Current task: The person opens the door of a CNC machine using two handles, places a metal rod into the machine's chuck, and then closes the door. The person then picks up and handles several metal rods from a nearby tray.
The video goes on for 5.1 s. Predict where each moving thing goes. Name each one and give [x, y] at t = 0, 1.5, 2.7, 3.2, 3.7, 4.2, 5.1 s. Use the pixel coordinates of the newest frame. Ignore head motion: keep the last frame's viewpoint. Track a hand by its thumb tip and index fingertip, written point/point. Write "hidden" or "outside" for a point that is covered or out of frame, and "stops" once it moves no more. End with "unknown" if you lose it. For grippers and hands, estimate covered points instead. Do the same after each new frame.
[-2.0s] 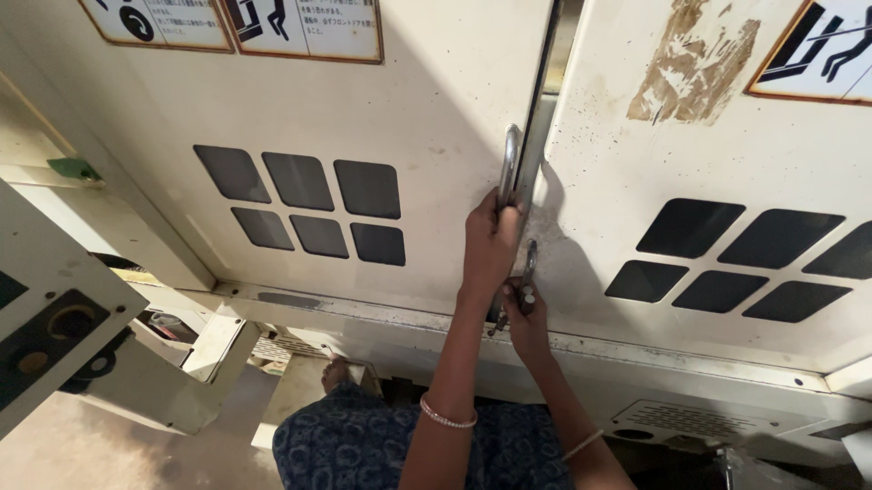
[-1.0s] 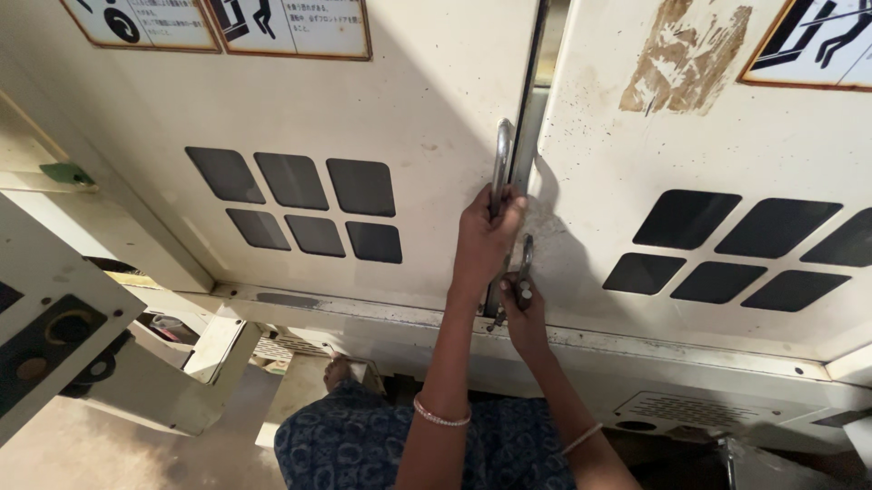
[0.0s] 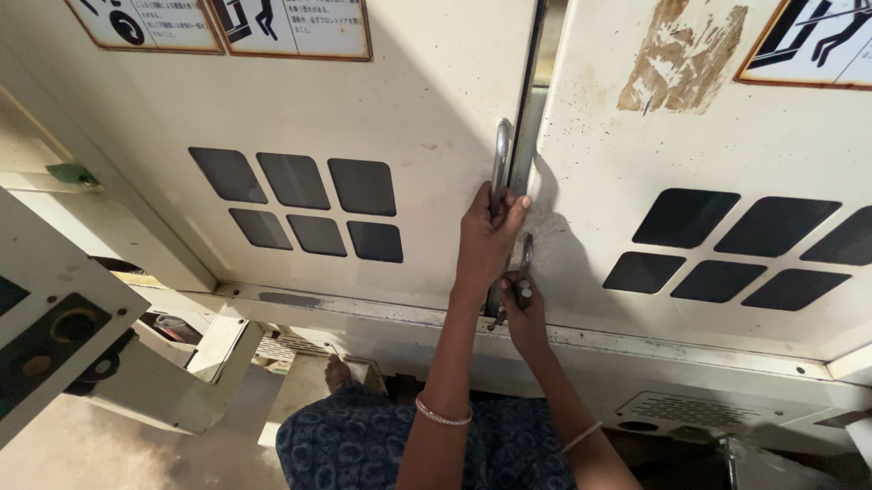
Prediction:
left hand: [526, 199]/[512, 208] [524, 195]/[512, 205] [523, 194]/[512, 202] [518, 185]/[509, 192] [520, 185]/[509, 191] [527, 197]/[514, 205] [522, 210]/[512, 207]
right hand: [502, 283]/[503, 283] [506, 285]/[506, 276] [505, 283]/[506, 273] [501, 276]/[508, 259] [500, 275]/[508, 257] [509, 284]/[511, 273] [507, 284]/[509, 277]

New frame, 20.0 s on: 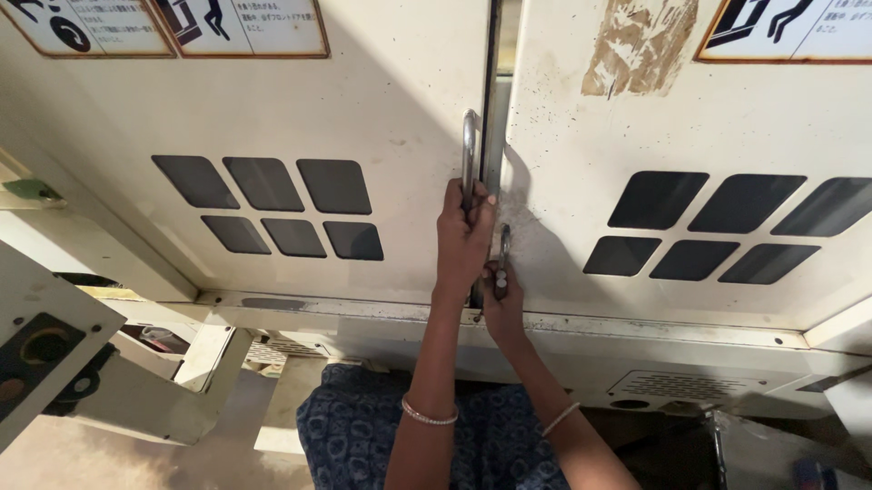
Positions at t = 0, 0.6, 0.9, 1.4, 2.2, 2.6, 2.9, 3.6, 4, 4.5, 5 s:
left hand: [491, 200]/[484, 195] [490, 198]/[484, 193] [491, 199]/[484, 193] [491, 197]/[483, 193] [490, 198]/[482, 193] [491, 199]/[483, 194] [491, 198]/[475, 163] [496, 186]/[485, 200] [505, 171]/[487, 184] [513, 177]/[476, 177] [518, 173]/[477, 176]
right hand: [485, 275]/[485, 270] [485, 275]/[485, 269] [485, 277]/[484, 270] [484, 273]/[484, 267] [484, 275]/[484, 269] [485, 276]/[485, 269] [485, 277]/[485, 270] [485, 275]/[486, 265] [483, 277]/[487, 259] [483, 274]/[489, 256] [486, 275]/[496, 251]

